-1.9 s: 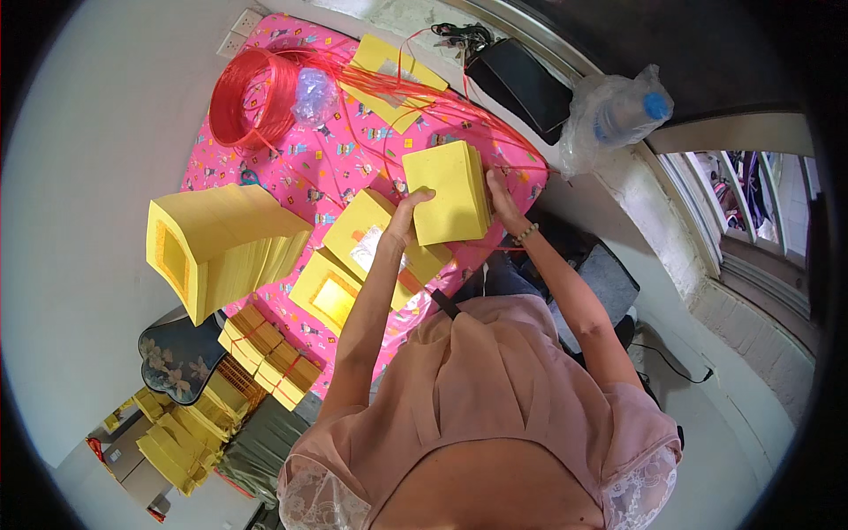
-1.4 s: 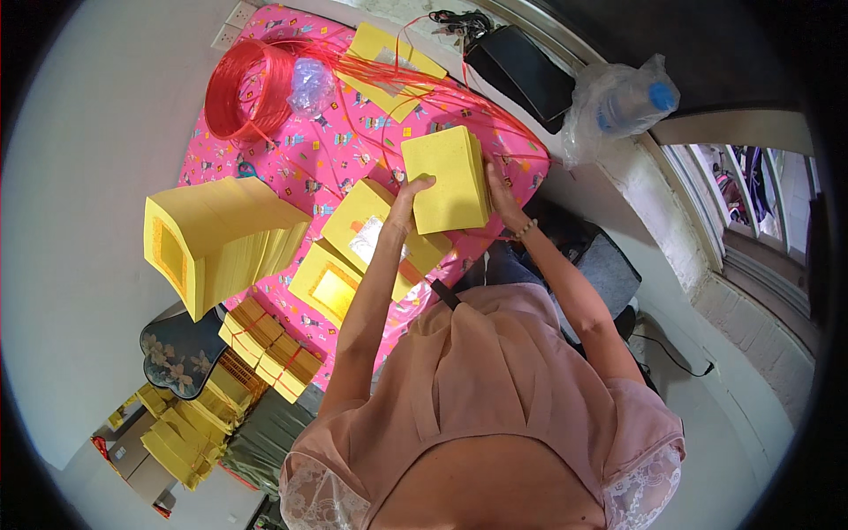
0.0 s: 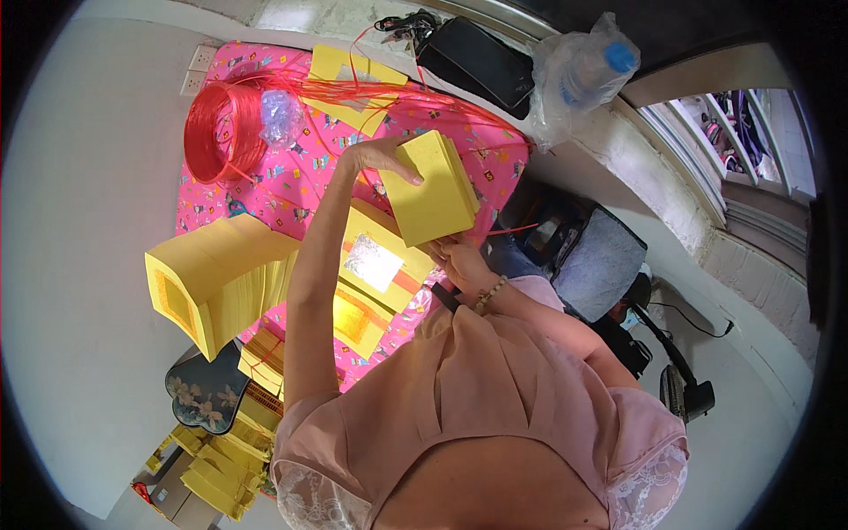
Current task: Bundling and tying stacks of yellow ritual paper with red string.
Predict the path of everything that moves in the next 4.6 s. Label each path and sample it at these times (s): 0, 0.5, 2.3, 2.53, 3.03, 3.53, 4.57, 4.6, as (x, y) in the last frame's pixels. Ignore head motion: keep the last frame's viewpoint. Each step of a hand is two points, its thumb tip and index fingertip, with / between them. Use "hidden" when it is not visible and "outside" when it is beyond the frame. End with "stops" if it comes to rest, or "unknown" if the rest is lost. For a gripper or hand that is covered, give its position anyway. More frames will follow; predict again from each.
length of red string: hidden hidden hidden hidden hidden (368, 130) (416, 159) (418, 166)
left hand: (420, 187)/(426, 143) (422, 185)/(430, 146) (405, 167)/(424, 161) (412, 164)/(423, 158) (406, 153)/(395, 147) (378, 128)/(366, 129) (404, 164)/(401, 159) (415, 179)/(412, 172)
right hand: (438, 245)/(434, 227) (449, 228)/(444, 227) (446, 185)/(448, 147) (446, 181)/(452, 139) (440, 202)/(430, 160) (437, 209)/(428, 166) stops

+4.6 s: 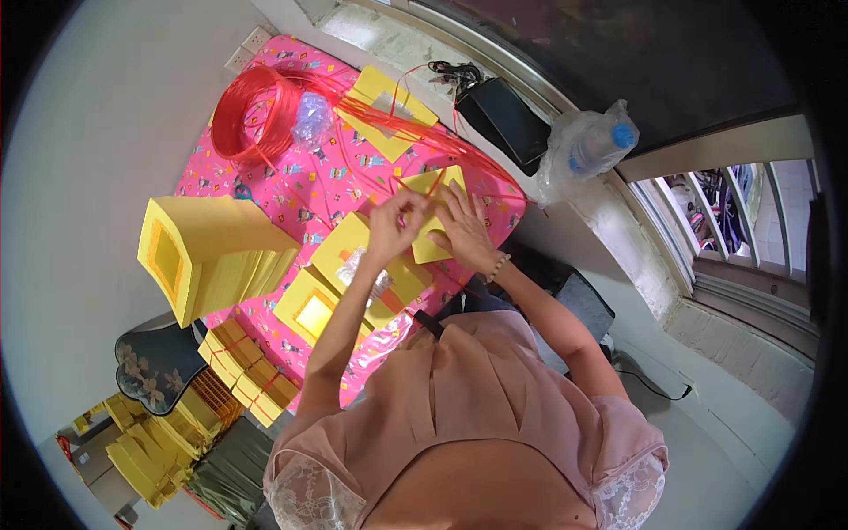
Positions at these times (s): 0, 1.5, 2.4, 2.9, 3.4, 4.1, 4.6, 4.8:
stack of yellow ritual paper: (436, 215) (436, 215) (436, 215) (433, 220) (425, 226) (428, 235) (401, 233) (386, 236)
length of red string: (427, 197) (432, 218) (436, 217) (433, 225) (425, 230) (427, 252) (415, 274) (412, 279)
left hand: (422, 209)/(420, 202) (397, 218)/(396, 224) (395, 219)/(406, 220) (397, 215)/(406, 219) (393, 221)/(401, 220) (398, 225)/(408, 223) (355, 225)/(366, 212) (333, 233)/(343, 215)
right hand: (434, 237)/(431, 203) (436, 222)/(425, 206) (469, 205)/(462, 192) (475, 206)/(468, 211) (462, 209)/(461, 215) (471, 205)/(460, 202) (448, 183)/(434, 180) (425, 177)/(408, 174)

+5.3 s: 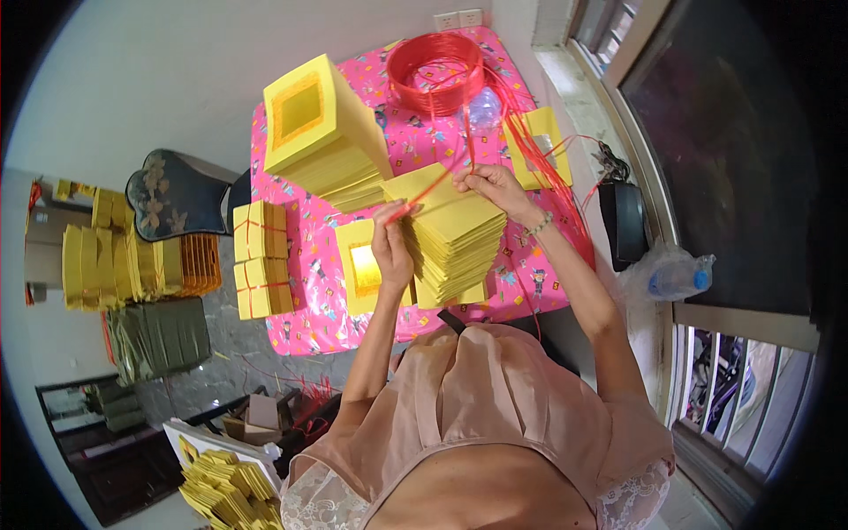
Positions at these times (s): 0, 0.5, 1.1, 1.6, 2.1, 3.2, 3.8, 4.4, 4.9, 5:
stack of yellow ritual paper: (445, 232) (431, 255) (422, 255) stops
length of red string: (435, 187) (411, 248) (410, 253) (426, 250) (422, 236) (413, 232) (419, 235) (425, 241) (426, 248) (423, 251)
left hand: (392, 220)/(405, 206) (429, 290)/(434, 274) (420, 249)/(412, 229) (430, 250)/(427, 243) (425, 244)/(432, 247) (421, 240)/(419, 248) (404, 241)/(411, 232) (415, 266)/(421, 262) stops
right hand: (468, 176)/(456, 176) (428, 221)/(418, 223) (417, 253)/(409, 247) (436, 250)/(425, 245) (442, 226)/(446, 216) (415, 227)/(410, 224) (425, 213)/(429, 213) (431, 210)/(436, 211) (465, 260)/(466, 261) (461, 273)/(464, 273)

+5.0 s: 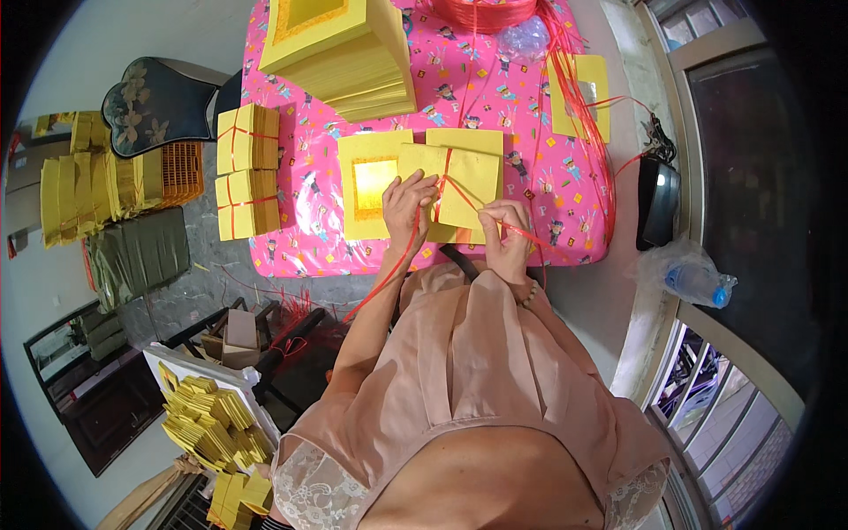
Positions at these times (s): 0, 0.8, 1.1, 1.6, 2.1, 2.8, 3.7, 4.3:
stack of yellow ritual paper: (447, 188) (447, 188) (440, 187) (439, 180) (466, 168) stops
length of red string: (445, 179) (433, 180) (429, 180) (421, 173) (461, 168) (460, 157) (484, 149) (480, 145)
left hand: (428, 193)/(431, 192) (361, 168)/(370, 158) (385, 172)/(393, 170) (373, 170)/(385, 161) (383, 180)/(397, 169) (421, 160)/(420, 158) (485, 150)/(469, 160) (472, 156)/(479, 146)
right hand: (486, 213)/(489, 213) (495, 193)/(492, 199) (491, 192)/(489, 195) (507, 156)/(502, 156) (523, 154)/(520, 155) (501, 158)/(502, 151) (498, 151)/(493, 144) (499, 143)/(494, 141)

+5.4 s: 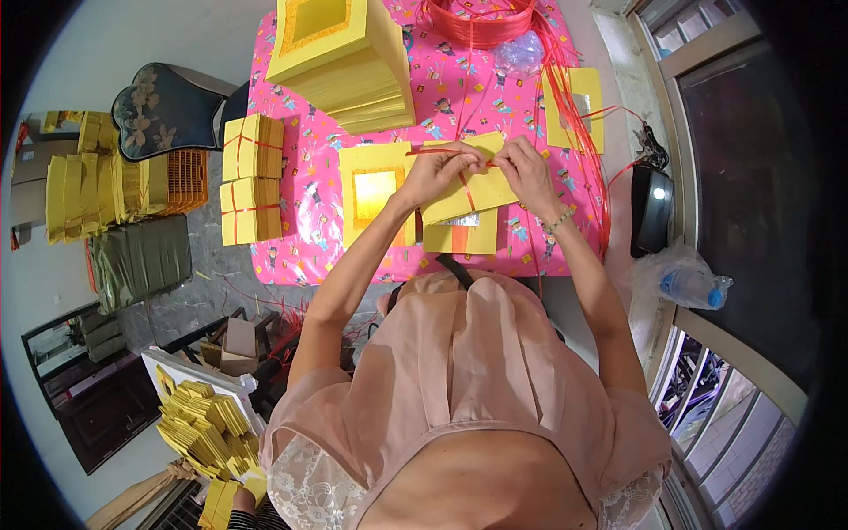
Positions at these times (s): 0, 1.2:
length of red string: (482, 162) (459, 172)
left hand: (473, 160)/(481, 163) (446, 182)/(452, 172)

